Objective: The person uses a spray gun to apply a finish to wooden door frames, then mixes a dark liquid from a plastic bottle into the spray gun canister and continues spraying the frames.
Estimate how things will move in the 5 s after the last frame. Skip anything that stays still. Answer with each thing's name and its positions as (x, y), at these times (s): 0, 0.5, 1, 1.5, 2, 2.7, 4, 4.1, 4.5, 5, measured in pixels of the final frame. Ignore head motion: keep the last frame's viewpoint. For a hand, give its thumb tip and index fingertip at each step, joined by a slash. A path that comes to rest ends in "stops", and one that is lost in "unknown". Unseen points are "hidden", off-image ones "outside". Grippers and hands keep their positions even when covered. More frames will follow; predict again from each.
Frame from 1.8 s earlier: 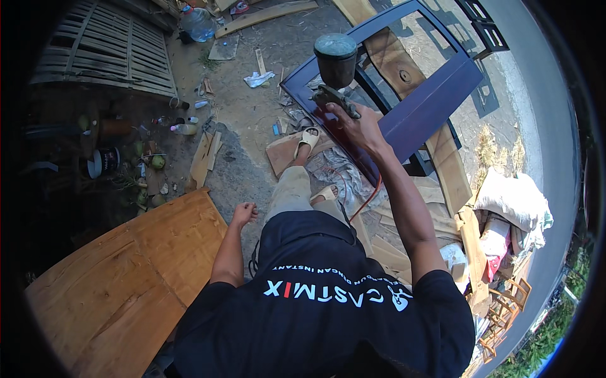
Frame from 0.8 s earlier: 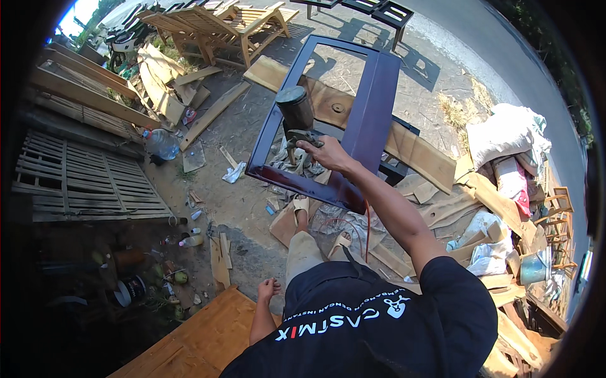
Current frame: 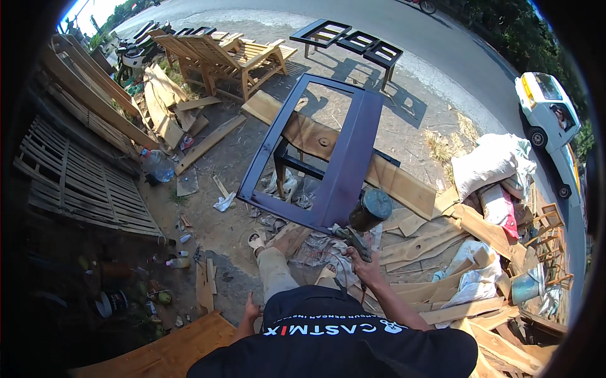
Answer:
spray gun with canister: (362, 227) (264, 192) (194, 152) (206, 137) (203, 158) (172, 223) (198, 282) stops
left hand: (255, 306)/(251, 294) (210, 255)/(212, 252) (168, 224)/(168, 211) (196, 167)/(201, 164) (217, 128)/(221, 130) (220, 139)/(223, 143) (181, 155)/(197, 156) (181, 155)/(197, 156) (183, 156)/(198, 157) (186, 162)/(186, 160)
right hand: (346, 247)/(343, 252) (268, 220)/(274, 216) (198, 183)/(206, 175) (200, 160)/(212, 154) (208, 163)/(213, 164) (192, 212)/(195, 213) (211, 279)/(211, 277) (210, 279)/(210, 277) (203, 274)/(202, 272) (185, 233)/(186, 230)

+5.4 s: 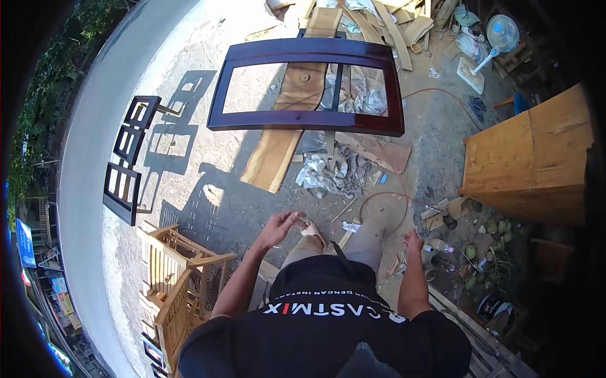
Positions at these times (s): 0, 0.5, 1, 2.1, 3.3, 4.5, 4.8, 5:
glossy maroon wooden door frame: (307, 85) (307, 85) (307, 85) (300, 94) (228, 126) (138, 238) (145, 249) (147, 255)
left hand: (296, 213)/(302, 217) (167, 134)/(179, 127) (205, 85)/(209, 97) (214, 81)/(226, 97) (144, 147)/(158, 151) (123, 295)/(136, 288) (133, 307)/(148, 303) (137, 309)/(149, 309)
right hand: (413, 228)/(409, 231) (437, 137)/(430, 142) (409, 76)/(402, 93) (403, 63)/(389, 78) (329, 21)/(324, 43) (126, 154)/(139, 165) (129, 173)/(143, 182) (131, 180)/(146, 188)

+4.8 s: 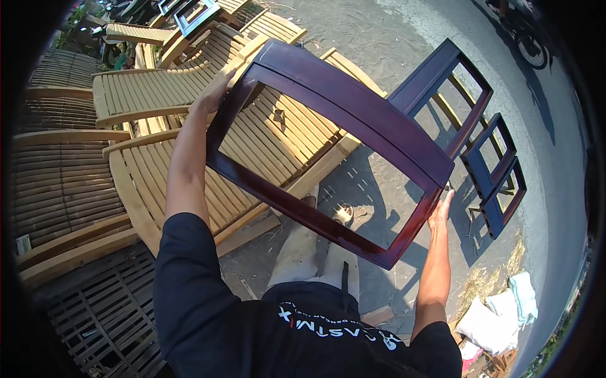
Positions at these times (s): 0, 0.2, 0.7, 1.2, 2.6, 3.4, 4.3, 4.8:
glossy maroon wooden door frame: (327, 153) (321, 141) (302, 127) (299, 125) (298, 130) (290, 122) (298, 110) (298, 110)
left hand: (231, 67)/(241, 89) (234, 63)/(236, 74) (229, 53)/(234, 72) (228, 56)/(227, 63) (231, 56)/(228, 70) (226, 69)/(227, 67) (551, 271)/(540, 268) (557, 166)/(552, 173)
right hand: (454, 190)/(427, 189) (443, 180)/(419, 180) (417, 160)/(395, 165) (406, 152)/(386, 158) (394, 149)/(376, 152) (387, 162)/(377, 175) (440, 269)/(437, 276) (478, 178)/(471, 182)

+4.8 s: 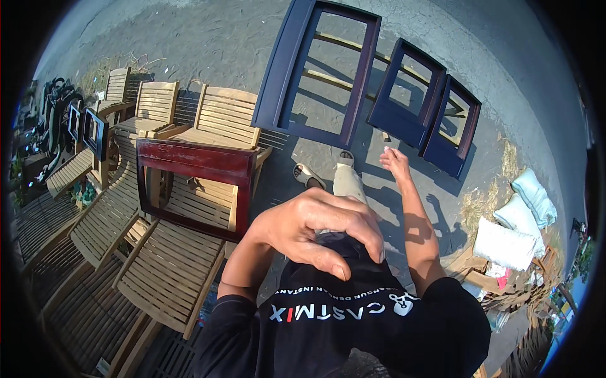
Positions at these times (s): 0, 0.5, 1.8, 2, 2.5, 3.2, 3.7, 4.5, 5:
dark purple wooden door frame: (320, 71) (325, 69) (366, 29) (372, 28) (377, 64) (303, 240) (363, 306) outside (331, 364)
left hand: (334, 264)/(362, 244) (263, 77)/(251, 80) (287, 41)/(303, 48) (297, 41)/(316, 45) (284, 60)/(313, 53) (296, 137)/(311, 123) (288, 230)/(285, 216) outside outside
right hand: (385, 147)/(382, 150) (366, 61)/(378, 71) outside outside outside (439, 322)/(403, 283) (447, 347)/(401, 351) outside (304, 336)/(291, 319)

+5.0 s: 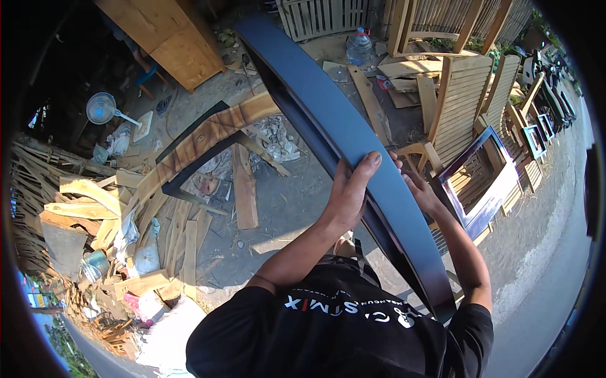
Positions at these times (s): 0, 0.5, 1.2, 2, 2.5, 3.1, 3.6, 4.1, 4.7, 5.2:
dark purple wooden door frame: (355, 165) (343, 149) (368, 182) (406, 229) (465, 279) (506, 285) (534, 270) (535, 237) (437, 141) (220, 137)
left hand: (373, 153)/(376, 137) (382, 142)/(388, 131) (372, 143)/(387, 142) (454, 244)/(462, 242) (504, 305)/(497, 303) (551, 294)/(546, 294) (576, 238)/(576, 253) (543, 209)/(533, 203) (336, 84)/(343, 91) (160, 126)/(169, 130)
right hand: (404, 176)/(405, 170) (373, 187)/(364, 200) (372, 198)/(364, 206) (404, 247)/(385, 238) (445, 294)/(427, 284) (493, 325)/(480, 318) (515, 339)/(509, 322) (495, 318)/(493, 301) (487, 229)/(477, 213) (314, 128)/(317, 134)

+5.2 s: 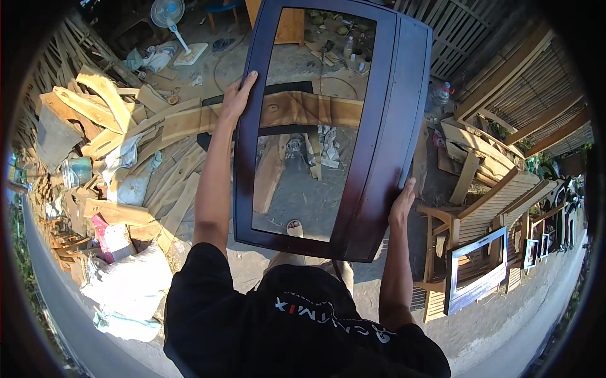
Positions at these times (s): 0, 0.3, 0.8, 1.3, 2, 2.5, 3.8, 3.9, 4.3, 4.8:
dark purple wooden door frame: (327, 130) (272, 119) (250, 120) (257, 128) (260, 131) (272, 116) stops
left hand: (255, 70)/(255, 80) (201, 93)/(204, 102) (190, 146)/(197, 151) (212, 161)/(220, 166) (216, 164)/(225, 168) (219, 153)/(221, 168) (400, 80)/(393, 69) (402, 77)/(398, 71) (436, 39)/(437, 43) outside
right hand: (412, 176)/(400, 176) (353, 113)/(354, 124) (284, 64)/(291, 70) (275, 67)/(280, 72) (272, 74)/(286, 77) (349, 72)/(350, 79) (434, 190)/(431, 198) (433, 176)/(430, 183) (440, 154)/(442, 163) (408, 77)/(409, 82)

